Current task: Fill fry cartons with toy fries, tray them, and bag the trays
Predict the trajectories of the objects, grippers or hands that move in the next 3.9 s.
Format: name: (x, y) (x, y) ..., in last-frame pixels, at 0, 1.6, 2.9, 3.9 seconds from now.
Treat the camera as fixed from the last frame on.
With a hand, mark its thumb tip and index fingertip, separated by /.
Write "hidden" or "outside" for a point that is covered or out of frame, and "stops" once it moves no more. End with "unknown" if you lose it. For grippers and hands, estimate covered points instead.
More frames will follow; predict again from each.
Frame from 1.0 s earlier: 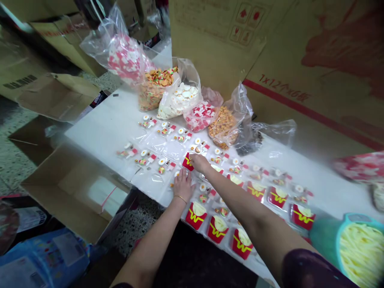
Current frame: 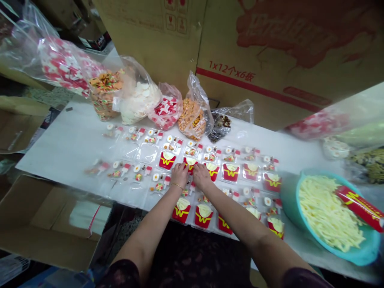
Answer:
left hand: (190, 171)/(190, 166) (191, 176)/(192, 170) (204, 180)/(200, 176) (211, 179)/(210, 173)

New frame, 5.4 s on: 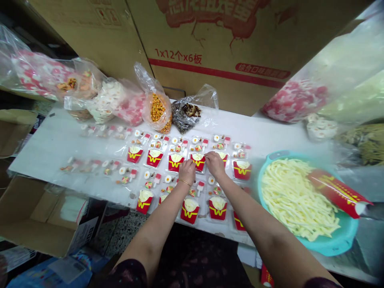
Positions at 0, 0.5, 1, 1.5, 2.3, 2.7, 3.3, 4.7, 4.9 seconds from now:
red fry carton with yellow W: hidden hidden hidden hidden hidden (369, 222) (268, 202) (296, 206) (293, 204)
stack of red fry cartons: (339, 194) (339, 194) (339, 194) (339, 194) (350, 198) (350, 188) (354, 193) stops
left hand: (196, 167)/(197, 166) (203, 175)/(204, 172) (203, 176)/(203, 173) (224, 183)/(225, 180) (349, 210)/(366, 201) (354, 231)/(377, 205) (277, 216)/(264, 188) (296, 216)/(298, 193) (293, 213)/(294, 191)
right hand: (206, 157)/(203, 155) (203, 153)/(200, 154) (293, 202)/(290, 195) (367, 228)/(355, 219) (374, 217)/(360, 218) outside/(382, 240) (295, 220)/(295, 201) (315, 210)/(307, 205) (311, 211)/(305, 199)

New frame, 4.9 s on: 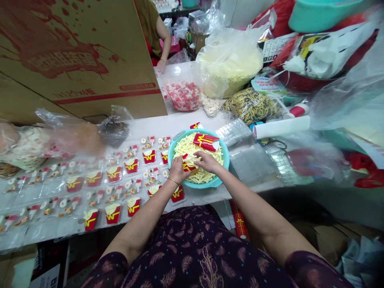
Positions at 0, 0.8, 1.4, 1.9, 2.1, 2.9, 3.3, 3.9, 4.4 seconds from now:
red fry carton with yellow W: (188, 164) (189, 162) (185, 163) (190, 163) (189, 164) (191, 164) (189, 164) (176, 164) (113, 191)
left hand: (192, 170)/(186, 156) (194, 168)/(188, 157) (190, 170)/(183, 157) (195, 170)/(188, 157) (195, 171)/(189, 159) (194, 166)/(188, 158) (191, 164)/(186, 156) (180, 168)/(179, 162) (110, 204)/(107, 200)
right hand: (195, 163)/(192, 157) (199, 162)/(193, 160) (207, 161)/(205, 158) (195, 157)/(192, 154) (192, 162)/(186, 164) (195, 159)/(191, 156) (201, 155)/(197, 154) (175, 165)/(177, 169) (111, 185)/(117, 186)

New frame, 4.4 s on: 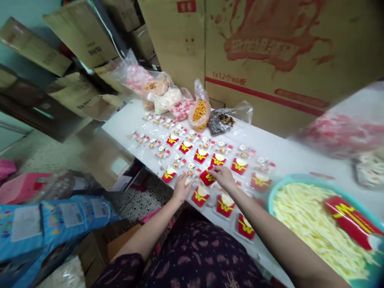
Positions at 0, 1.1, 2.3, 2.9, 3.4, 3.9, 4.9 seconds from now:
red fry carton with yellow W: (208, 176) (155, 166) stops
red fry carton with yellow W: (320, 177) (320, 177) (320, 178) (287, 205) (263, 215) (258, 203) (280, 211)
left hand: (193, 180)/(191, 173) (157, 171)/(150, 163) (201, 186)/(196, 178) (285, 227)/(286, 201) (286, 243)/(287, 212) (280, 230)/(278, 201) (299, 237)/(308, 214)
right hand: (209, 170)/(212, 174) (155, 162)/(155, 164) (339, 181)/(337, 183) (327, 215)/(326, 222) (321, 240)/(324, 227) (327, 236)/(320, 224) (318, 233)/(311, 223)

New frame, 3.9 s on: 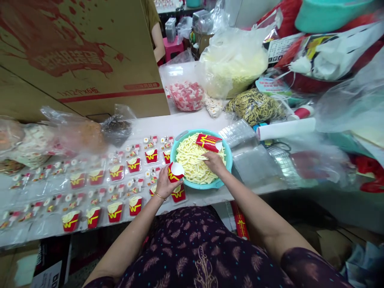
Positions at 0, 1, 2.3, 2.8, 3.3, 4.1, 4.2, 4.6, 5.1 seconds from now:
red fry carton with yellow W: (176, 172) (191, 166) (185, 167) (190, 168) (190, 170) (195, 173) stops
left hand: (182, 180)/(172, 164) (194, 174)/(189, 157) (190, 176)/(182, 158) (195, 174)/(189, 159) (198, 174)/(191, 161) (199, 173)/(194, 164) (199, 172)/(196, 164) (196, 168)/(193, 163) (194, 166)/(191, 161)
right hand: (205, 161)/(200, 156) (195, 165)/(191, 162) (204, 159)/(201, 155) (194, 165)/(190, 165) (193, 169)/(190, 173) (199, 168)/(194, 166) (199, 169)/(193, 167) (204, 166)/(198, 163) (209, 159)/(205, 160)

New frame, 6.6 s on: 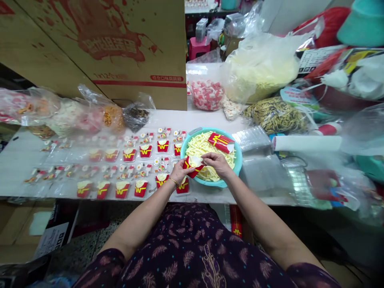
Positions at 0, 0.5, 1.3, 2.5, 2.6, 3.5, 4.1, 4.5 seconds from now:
red fry carton with yellow W: (193, 166) (170, 168) (166, 177) (54, 188) (60, 188) stops
left hand: (196, 170)/(191, 159) (172, 172)/(169, 161) (164, 172)/(163, 169) (60, 203)/(58, 198) (66, 201)/(65, 196) (73, 184)/(76, 181) (173, 166)/(175, 163) (216, 160)/(223, 143)
right hand: (201, 160)/(199, 159) (190, 157)/(188, 155) (178, 171)/(175, 171) (50, 183)/(58, 185) (55, 184)/(63, 186) (98, 178)/(97, 177) (226, 147)/(225, 147) (223, 151)/(219, 153)

